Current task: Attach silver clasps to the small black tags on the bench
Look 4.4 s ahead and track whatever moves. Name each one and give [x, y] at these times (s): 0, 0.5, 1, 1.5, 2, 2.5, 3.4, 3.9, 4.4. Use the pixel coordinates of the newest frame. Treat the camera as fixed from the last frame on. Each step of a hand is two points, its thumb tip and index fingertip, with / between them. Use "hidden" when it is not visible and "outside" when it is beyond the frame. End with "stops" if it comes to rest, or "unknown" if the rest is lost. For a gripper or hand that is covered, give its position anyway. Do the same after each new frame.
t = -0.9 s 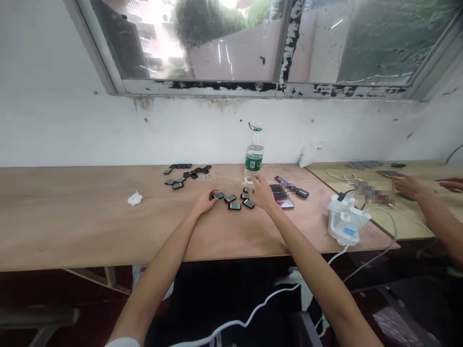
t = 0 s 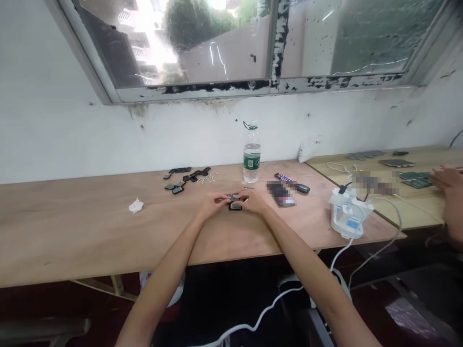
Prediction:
small black tag: [233, 198] [234, 200] [234, 200] [236, 199] [235, 199] [253, 185] [249, 189] stops
small black tag: [235, 206] [235, 206] [235, 206] [235, 206] [235, 206] [235, 206] [227, 217] stops
small black tag: [250, 202] [250, 202] [250, 202] [250, 202] [250, 202] [250, 202] [250, 202] [235, 204] [236, 204]
left hand: [231, 200]/[231, 200] [230, 203]/[231, 203] [230, 204]/[230, 203] [230, 202]/[232, 200] [229, 199]/[229, 199] [220, 192]/[220, 193] [222, 194]/[223, 194] [230, 199]/[231, 200] [233, 201]/[233, 202]
right hand: [232, 203]/[231, 199] [232, 206]/[232, 199] [233, 207]/[233, 200] [234, 205]/[233, 199] [234, 205]/[233, 199] [249, 187]/[252, 185] [227, 222]/[228, 216] [236, 209]/[236, 207] [236, 208]/[235, 206]

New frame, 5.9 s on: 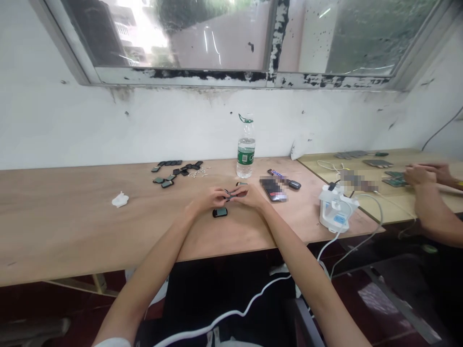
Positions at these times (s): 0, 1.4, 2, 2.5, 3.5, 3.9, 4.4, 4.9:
small black tag: [227, 197] [225, 203] [222, 205] stops
left hand: [226, 200]/[230, 199] [208, 189]/[211, 190] [215, 191]/[219, 192] [217, 193]/[221, 193] [222, 193]/[227, 194] [222, 195]/[227, 195] [221, 193]/[225, 192] [223, 189]/[223, 190]
right hand: [229, 200]/[228, 196] [225, 206]/[223, 203] [227, 196]/[219, 192] [227, 199]/[227, 196] [227, 195]/[225, 190] stops

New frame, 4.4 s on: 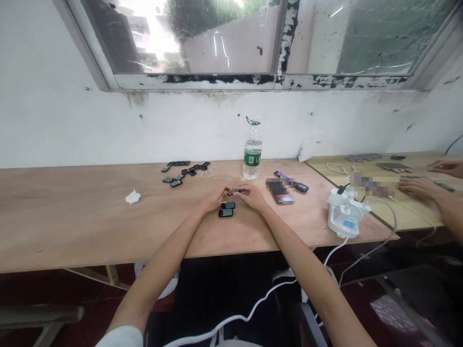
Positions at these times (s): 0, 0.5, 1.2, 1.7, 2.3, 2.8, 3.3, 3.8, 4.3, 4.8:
small black tag: hidden hidden hidden hidden hidden hidden [247, 199] [245, 200] [239, 194] [237, 193]
left hand: [227, 193]/[232, 193] [230, 189]/[230, 190] [224, 197]/[222, 197] [226, 202]/[227, 200] [224, 196]/[226, 195] [221, 193]/[223, 194] [222, 192]/[223, 193] [223, 191]/[225, 192] [235, 197]/[235, 197] [231, 195]/[234, 198]
right hand: [233, 193]/[231, 190] [234, 192]/[232, 190] [234, 198]/[233, 195] [234, 198]/[233, 196] [234, 199]/[233, 197] [234, 199]/[233, 198] [243, 190]/[241, 192] [246, 205]/[248, 200] [238, 199]/[237, 196] [236, 198]/[235, 194]

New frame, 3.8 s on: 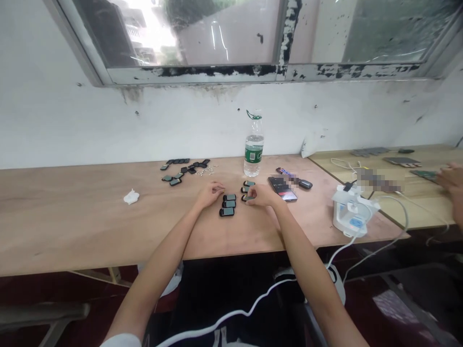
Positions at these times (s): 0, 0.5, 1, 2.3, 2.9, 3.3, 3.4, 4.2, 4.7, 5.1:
small black tag: [247, 198] [240, 192] [239, 191] [239, 189] [239, 190] [244, 190] [245, 196] [243, 201] stops
left hand: [224, 189]/[226, 190] [236, 195]/[237, 195] [233, 193]/[235, 196] [229, 189]/[236, 190] [232, 190]/[233, 189] [215, 182]/[216, 182] [215, 184]/[216, 184] [217, 186]/[220, 186] [225, 188]/[228, 184] [233, 191]/[238, 185]
right hand: [247, 203]/[250, 198] [239, 197]/[238, 194] [237, 197]/[236, 192] [236, 193]/[234, 189] [235, 194]/[235, 190] [243, 194]/[244, 191] [244, 197]/[245, 194] [250, 189]/[247, 188] [248, 193]/[247, 191] [238, 194]/[236, 191]

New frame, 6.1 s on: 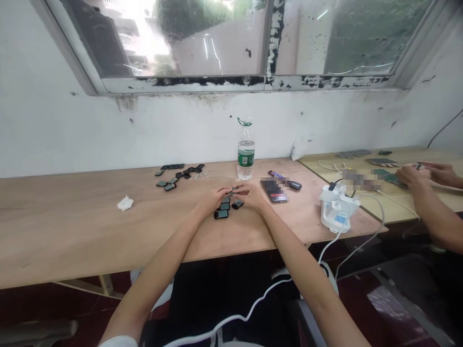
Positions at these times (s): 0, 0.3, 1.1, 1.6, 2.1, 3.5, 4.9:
small black tag: hidden hidden hidden hidden hidden [243, 189] [232, 190]
left hand: [225, 195]/[232, 192] [223, 196]/[232, 193] [226, 195]/[231, 193] [224, 190]/[225, 188] [207, 190]/[209, 188] [216, 194]/[214, 190] [220, 189]/[223, 188]
right hand: [232, 195]/[231, 192] [232, 194]/[230, 192] [232, 195]/[230, 192] [232, 194]/[231, 192] [239, 195]/[237, 194] [242, 192]/[242, 190] [232, 193]/[232, 190]

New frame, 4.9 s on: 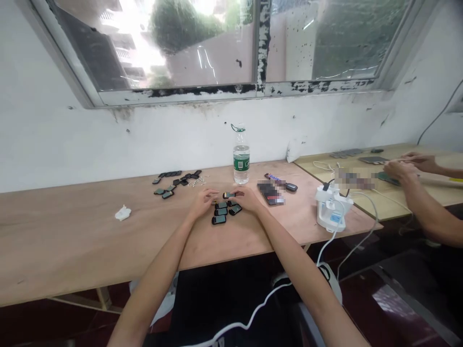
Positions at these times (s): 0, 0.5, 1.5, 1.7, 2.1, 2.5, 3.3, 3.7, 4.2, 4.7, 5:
left hand: [216, 195]/[220, 193] [222, 200]/[227, 200] [221, 198]/[225, 199] [222, 199]/[226, 198] [225, 200]/[226, 198] [209, 189]/[210, 188] [207, 199]/[210, 196] [201, 197]/[205, 193] [203, 200]/[211, 197] [205, 190]/[211, 189] [207, 196]/[211, 197]
right hand: [229, 198]/[229, 195] [226, 202]/[225, 199] [226, 200]/[226, 197] [226, 199]/[226, 196] [227, 199]/[227, 197] [235, 192]/[237, 190] [240, 194]/[237, 194] [244, 190]/[240, 190] [247, 192]/[240, 192] unknown

